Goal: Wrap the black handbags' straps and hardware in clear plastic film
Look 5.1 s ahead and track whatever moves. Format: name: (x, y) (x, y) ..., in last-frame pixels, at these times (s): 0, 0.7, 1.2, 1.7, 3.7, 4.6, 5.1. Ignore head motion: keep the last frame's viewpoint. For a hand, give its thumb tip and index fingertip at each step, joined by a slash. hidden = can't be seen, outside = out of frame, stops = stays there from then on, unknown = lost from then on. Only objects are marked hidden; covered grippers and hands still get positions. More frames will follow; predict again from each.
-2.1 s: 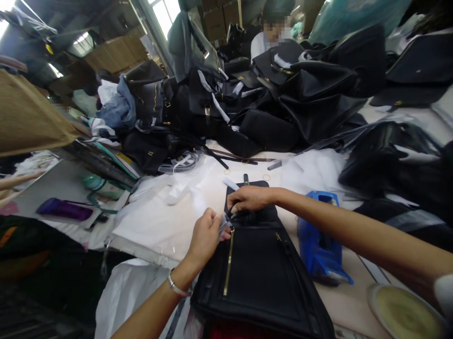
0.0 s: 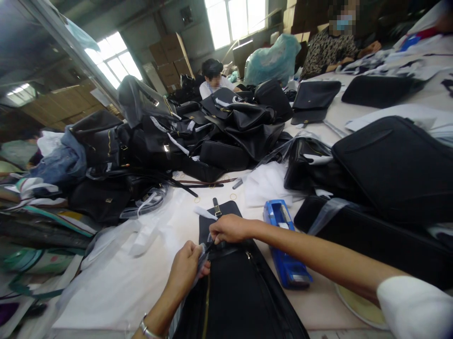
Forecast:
black handbag with gold zippers: (234, 287) (234, 291) (238, 283) (235, 293) (238, 290) (237, 296) (240, 295)
straps in clear plastic film: (203, 254) (213, 248) (218, 243) (209, 262) stops
left hand: (204, 243)/(201, 254) (215, 241)/(213, 249) (225, 240)/(225, 252) (224, 242)/(221, 257) (224, 258)/(224, 253) (220, 264)/(213, 252) (217, 268)/(214, 255)
right hand: (217, 245)/(216, 242) (221, 247)/(220, 244) (224, 249)/(227, 247) (229, 246)/(229, 247) (227, 255)/(223, 253) (229, 253)/(229, 255) (229, 255)/(223, 250)

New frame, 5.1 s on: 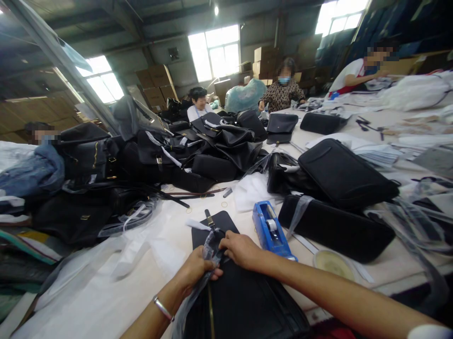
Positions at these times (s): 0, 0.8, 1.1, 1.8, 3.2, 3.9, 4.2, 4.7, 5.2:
straps in clear plastic film: (207, 262) (204, 268) (203, 271) (205, 260) (209, 264) (208, 271) (207, 271) (209, 268) (203, 264)
left hand: (218, 265)/(214, 254) (210, 267)/(209, 265) (206, 271)/(208, 268) (215, 268)/(210, 259) (222, 267)/(213, 266) (219, 262)/(213, 268) (210, 254)/(209, 267) (212, 254)/(210, 265) (205, 255)/(202, 269)
right hand: (228, 253)/(221, 249) (225, 249)/(222, 250) (226, 245)/(222, 245) (219, 261)/(216, 260) (226, 244)/(224, 238) (224, 256)/(224, 254) (226, 252)/(225, 251) (229, 246)/(230, 244) (227, 240)/(231, 241)

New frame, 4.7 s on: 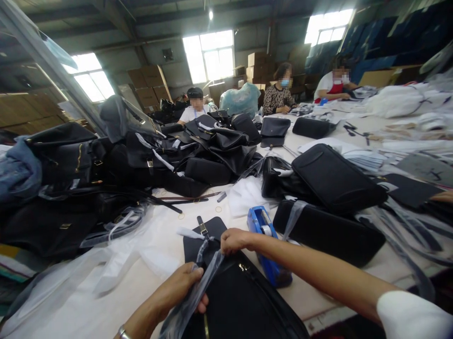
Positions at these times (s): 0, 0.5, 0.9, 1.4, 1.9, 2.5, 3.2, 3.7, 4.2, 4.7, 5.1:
straps in clear plastic film: (202, 281) (196, 277) (196, 278) (202, 285) (200, 287) (196, 294) (194, 297) (192, 306) stops
left hand: (206, 266)/(203, 277) (197, 267)/(194, 283) (198, 269)/(198, 273) (208, 270)/(204, 289) (204, 277)/(194, 264) (203, 269)/(198, 257) (189, 288)/(181, 314) (180, 316)/outside (177, 311)/outside (182, 312)/outside (179, 330)/(183, 331)
right hand: (223, 255)/(224, 253) (221, 249)/(225, 249) (225, 249)/(225, 249) (225, 258)/(227, 258) (223, 254)/(218, 255) (201, 267)/(203, 262) (203, 264)/(204, 260) (206, 258)/(206, 257) (204, 263)/(203, 263) (202, 268)/(203, 265) (196, 270)/(201, 265)

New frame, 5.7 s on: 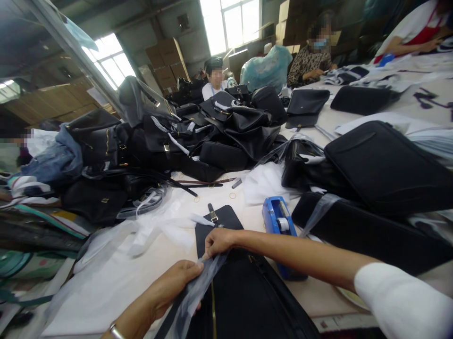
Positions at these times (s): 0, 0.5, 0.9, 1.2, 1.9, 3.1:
straps in clear plastic film: (200, 282) (201, 280) (202, 283) (199, 282) outside (180, 262)
left hand: (207, 262)/(205, 282) (207, 257)/(214, 277) (216, 255)/(221, 269) (212, 250)/(215, 270) (220, 238)/(217, 241) (201, 207)/(203, 211)
right hand: (208, 260)/(210, 257) (214, 259)/(208, 256) (215, 257)/(207, 254) (215, 254)/(208, 255) (186, 292)/(169, 289) (210, 234)/(209, 218)

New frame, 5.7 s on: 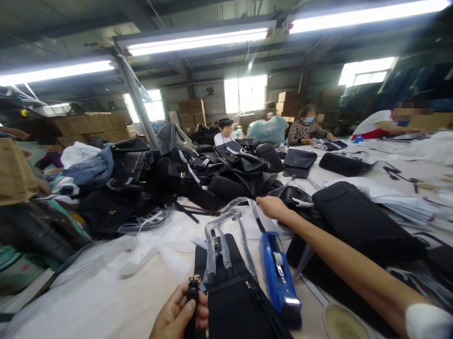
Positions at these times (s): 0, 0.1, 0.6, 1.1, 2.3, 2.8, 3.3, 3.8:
black strap with gold buckle: (193, 299) (188, 304) (196, 303) (186, 315) (181, 312) (183, 306) (198, 294) (199, 295)
translucent white wrapping sheet: (268, 213) (262, 212) (209, 288) (205, 323) (187, 328) (182, 310) (192, 294) (199, 303)
left hand: (201, 296)/(201, 287) (200, 296)/(199, 287) (196, 293)/(203, 287) (188, 292)/(188, 278) (178, 297)/(185, 284) (186, 292)/(187, 284) (202, 289)/(204, 280) (210, 291)/(206, 277)
right hand: (263, 204)/(260, 202) (266, 203)/(265, 203) (205, 272)/(206, 274) (199, 285)/(194, 278) (194, 288)/(192, 288) (198, 300)/(190, 290) (200, 299)/(200, 281) (203, 284)/(209, 277)

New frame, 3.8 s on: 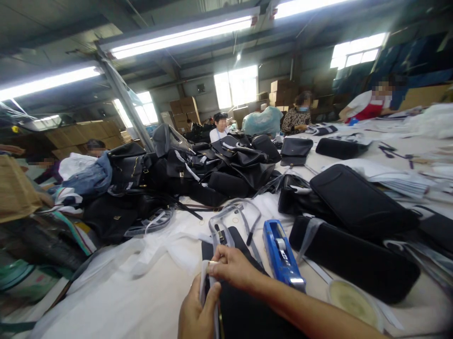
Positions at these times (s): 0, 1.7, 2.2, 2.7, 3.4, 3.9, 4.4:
black strap with gold buckle: (208, 285) hidden hidden (218, 291) (212, 294) (205, 290) (208, 294)
translucent white wrapping sheet: (208, 292) hidden hidden (217, 296) (210, 310) (201, 311) (206, 314)
right hand: (210, 274)/(215, 268) (274, 259)/(270, 255) (295, 269)/(298, 277) (307, 300)/(312, 309) (226, 282)/(217, 279) (215, 270)/(212, 268) (215, 273)/(205, 269)

